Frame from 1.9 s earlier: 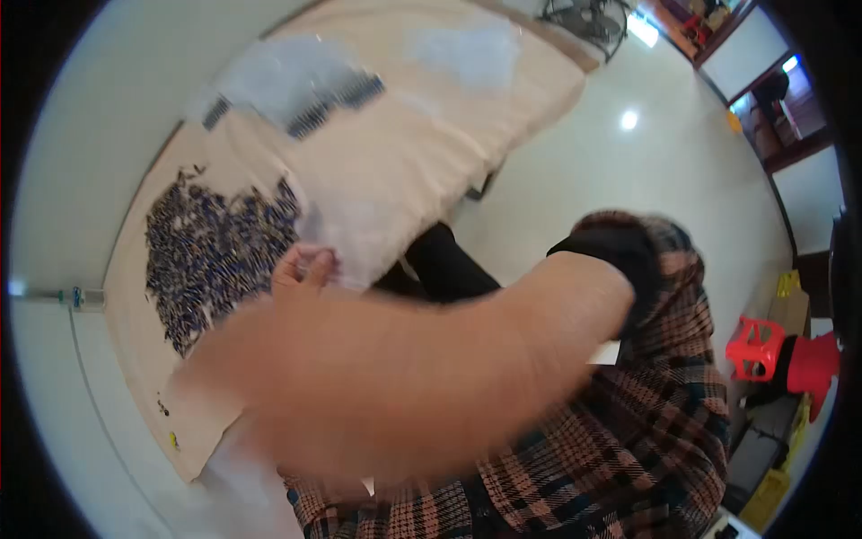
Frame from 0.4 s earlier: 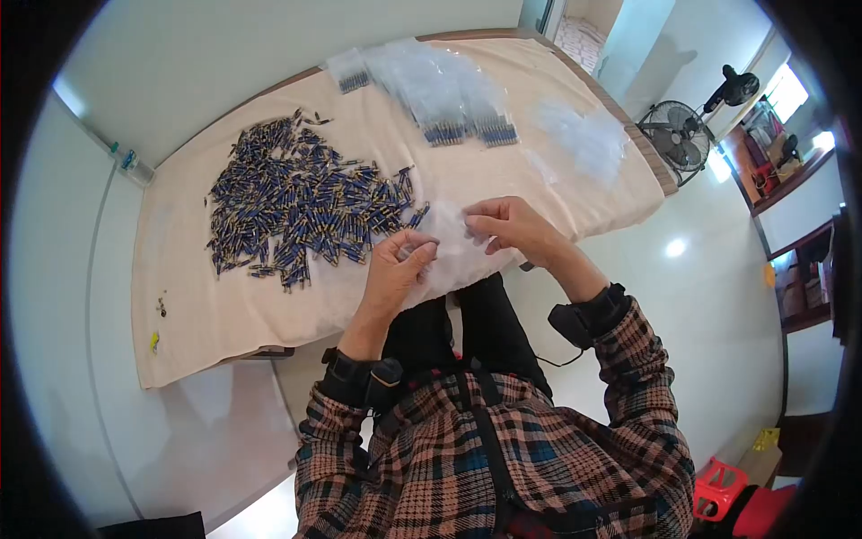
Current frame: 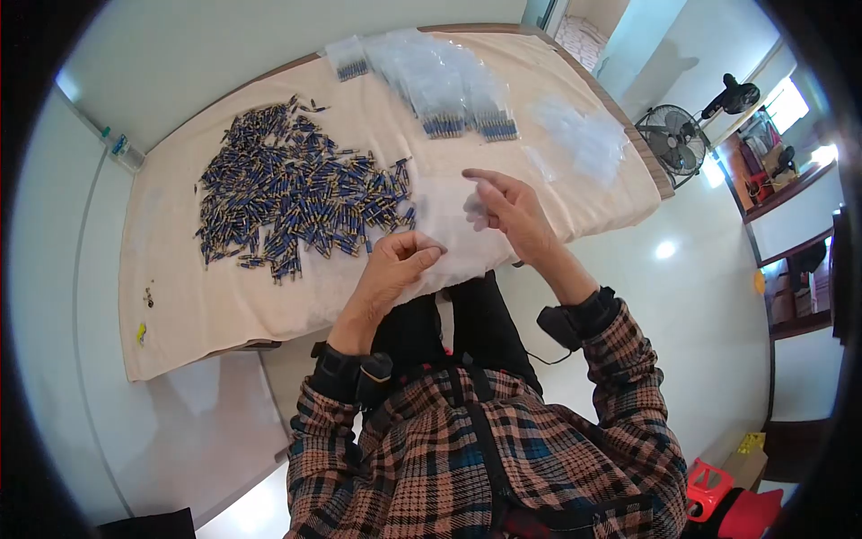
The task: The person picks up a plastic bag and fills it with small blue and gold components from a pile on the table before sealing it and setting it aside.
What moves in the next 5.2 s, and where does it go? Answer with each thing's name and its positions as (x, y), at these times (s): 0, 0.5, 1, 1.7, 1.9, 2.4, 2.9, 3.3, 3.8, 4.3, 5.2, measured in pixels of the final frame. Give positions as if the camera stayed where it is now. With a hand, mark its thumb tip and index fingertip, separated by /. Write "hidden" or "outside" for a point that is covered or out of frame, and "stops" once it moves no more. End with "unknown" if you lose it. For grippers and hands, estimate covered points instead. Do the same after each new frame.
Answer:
clear plastic bag: (451, 224) (424, 210) (412, 217) (447, 220) (453, 216) (452, 210) (468, 211) (479, 206) (467, 209) (466, 213) (466, 198)
left hand: (439, 255)/(441, 253) (443, 237)/(440, 230) (443, 239)/(426, 225) (448, 222)/(448, 210) (457, 230)/(456, 220) (457, 231)/(458, 228) (468, 211)/(468, 206) (498, 229)/(501, 217) (430, 196)/(433, 197) (433, 205)/(434, 209) (404, 229)/(408, 213)
right hand: (475, 196)/(465, 196) (452, 228)/(445, 232) (444, 234)/(467, 242) (465, 231)/(474, 225) (477, 203)/(485, 195) (476, 203)/(484, 196) (483, 249)/(483, 237) (487, 242)/(480, 227) (491, 221)/(475, 222) (508, 205)/(510, 207) (475, 204)/(477, 183)

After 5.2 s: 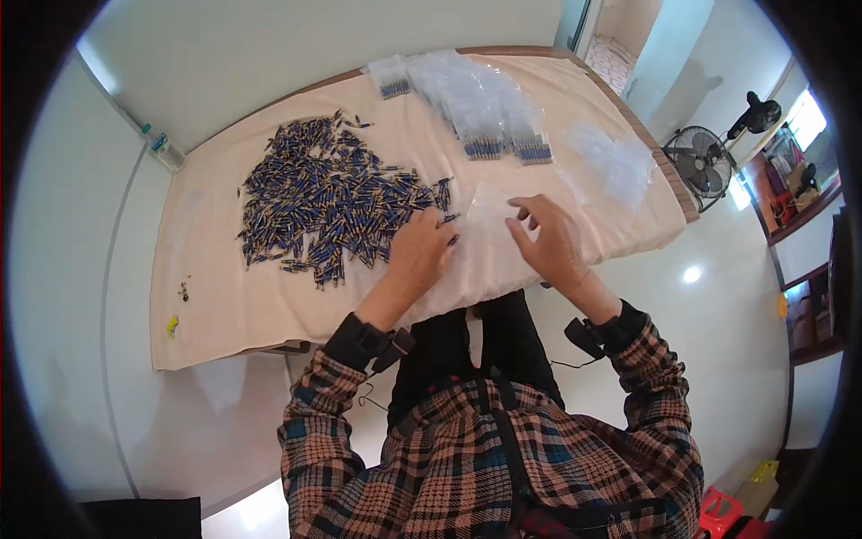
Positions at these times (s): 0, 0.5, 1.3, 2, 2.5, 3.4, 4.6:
left hand: (446, 244)/(450, 230) (397, 251)/(395, 239) (319, 210)/(305, 200) (382, 232)/(390, 203) (396, 232)/(398, 193) (366, 260)/(382, 242) (359, 254)/(360, 243)
right hand: (513, 224)/(516, 205) (431, 254)/(423, 246) (370, 176)/(359, 161) (416, 241)/(392, 221) (404, 222)/(396, 191) (403, 274)/(398, 266) (396, 240)/(391, 226)

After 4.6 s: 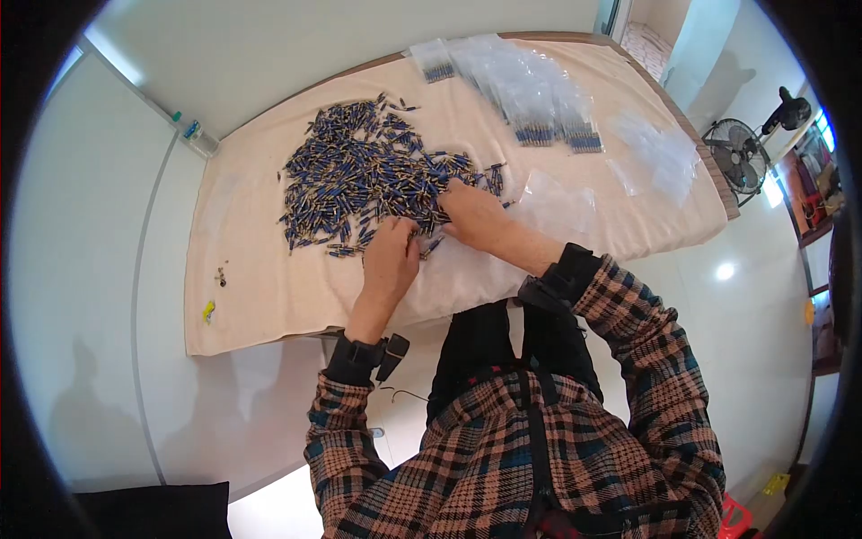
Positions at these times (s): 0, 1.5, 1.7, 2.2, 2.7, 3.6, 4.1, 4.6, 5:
small bunch of blue and gold components: hidden (461, 212) (463, 211) (467, 212) (460, 215) (479, 233) (482, 240) (482, 249) (478, 233)
left hand: (412, 240)/(413, 229) (454, 210)/(454, 204) (458, 207)/(458, 203) (460, 212)/(460, 210) (444, 212)/(448, 211) (468, 223)/(467, 232) (475, 225)/(473, 235) (480, 240)/(478, 247) (467, 227)/(468, 235)
right hand: (449, 225)/(444, 211) (469, 214)/(468, 216) (471, 212)/(471, 211) (473, 206)/(474, 204) (476, 206)/(468, 200) (490, 198)/(488, 183) (475, 229)/(480, 229) (471, 260)/(460, 213) (492, 235)/(487, 212)

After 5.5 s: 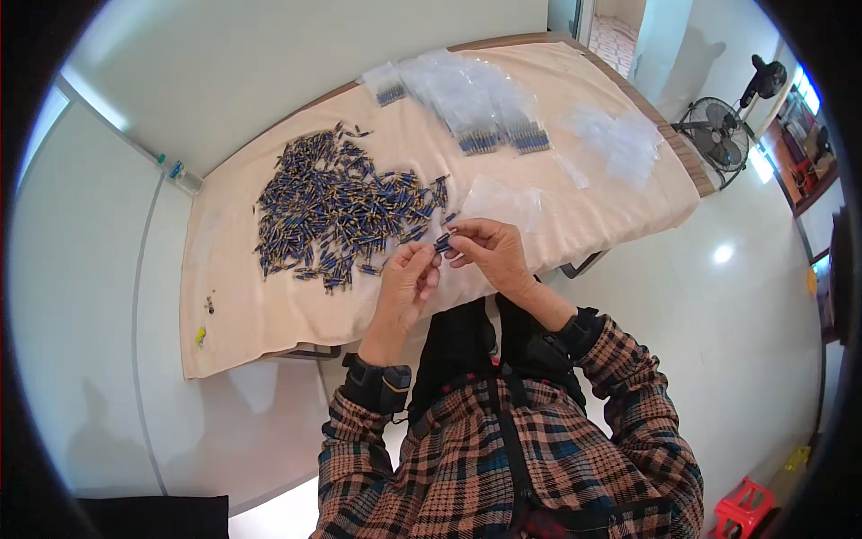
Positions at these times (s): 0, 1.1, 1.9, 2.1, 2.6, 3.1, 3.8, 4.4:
small bunch of blue and gold components: (443, 244) (558, 235) (558, 211) (556, 207) (533, 216) (524, 217) (525, 205) (525, 206)
left hand: (425, 246)/(429, 252) (481, 212)/(487, 183) (504, 228)/(496, 190) stops
right hand: (453, 238)/(448, 230) (572, 232)/(567, 229) (570, 209)/(566, 207) (567, 205)/(563, 205) (545, 214)/(544, 214) (534, 219)/(537, 220) (537, 211)/(545, 208) (542, 218)/(538, 208)

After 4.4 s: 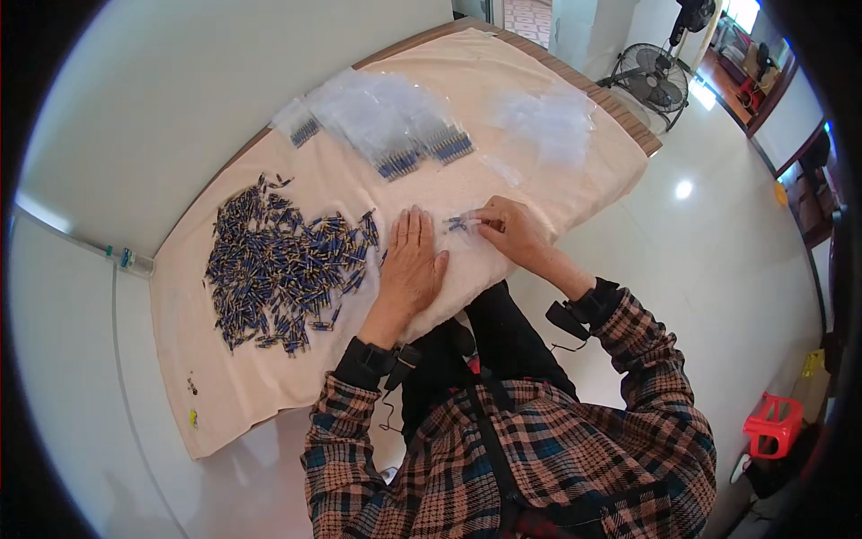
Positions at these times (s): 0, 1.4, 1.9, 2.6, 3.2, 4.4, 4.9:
small bunch of blue and gold components: (457, 224) (464, 232) (460, 232) (454, 238) (448, 246) hidden (447, 248)
right hand: (477, 232)/(472, 222) (470, 233)/(485, 228) (473, 230)/(483, 223) (474, 243)/(471, 234) (474, 244)/(467, 238) (302, 261)/(284, 234) (333, 278)/(320, 265)

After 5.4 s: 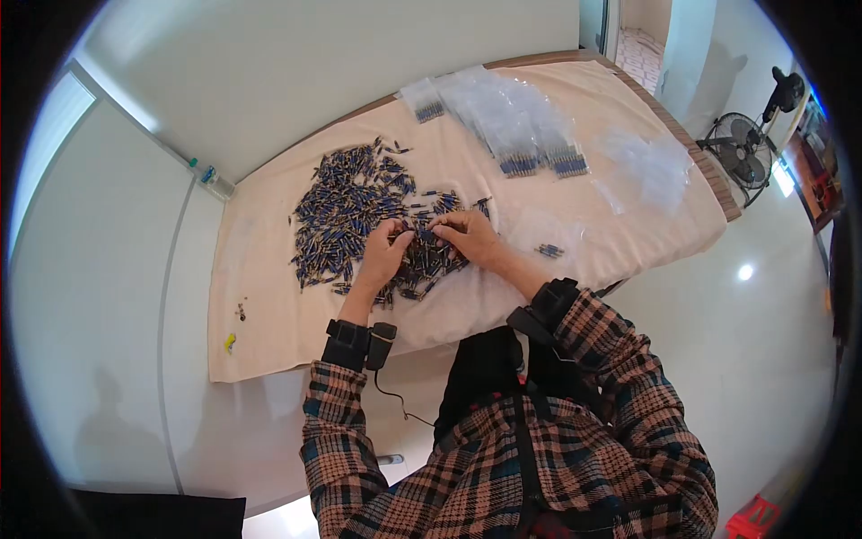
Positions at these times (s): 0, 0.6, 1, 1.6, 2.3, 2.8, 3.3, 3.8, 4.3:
left hand: (407, 233)/(401, 228) (409, 247)/(402, 234) (428, 238)/(424, 235) (427, 238)/(426, 247) (407, 238)/(413, 239) (414, 240)/(421, 246) (417, 235)/(423, 237) (424, 238)/(427, 237) (398, 242)/(397, 247)
right hand: (435, 230)/(429, 231) (437, 223)/(433, 227) (442, 215)/(435, 223) (443, 213)/(432, 223) (420, 233)/(425, 229) (421, 235)/(419, 239) (437, 233)/(437, 238) (434, 249)/(433, 247) (429, 247)/(426, 238)

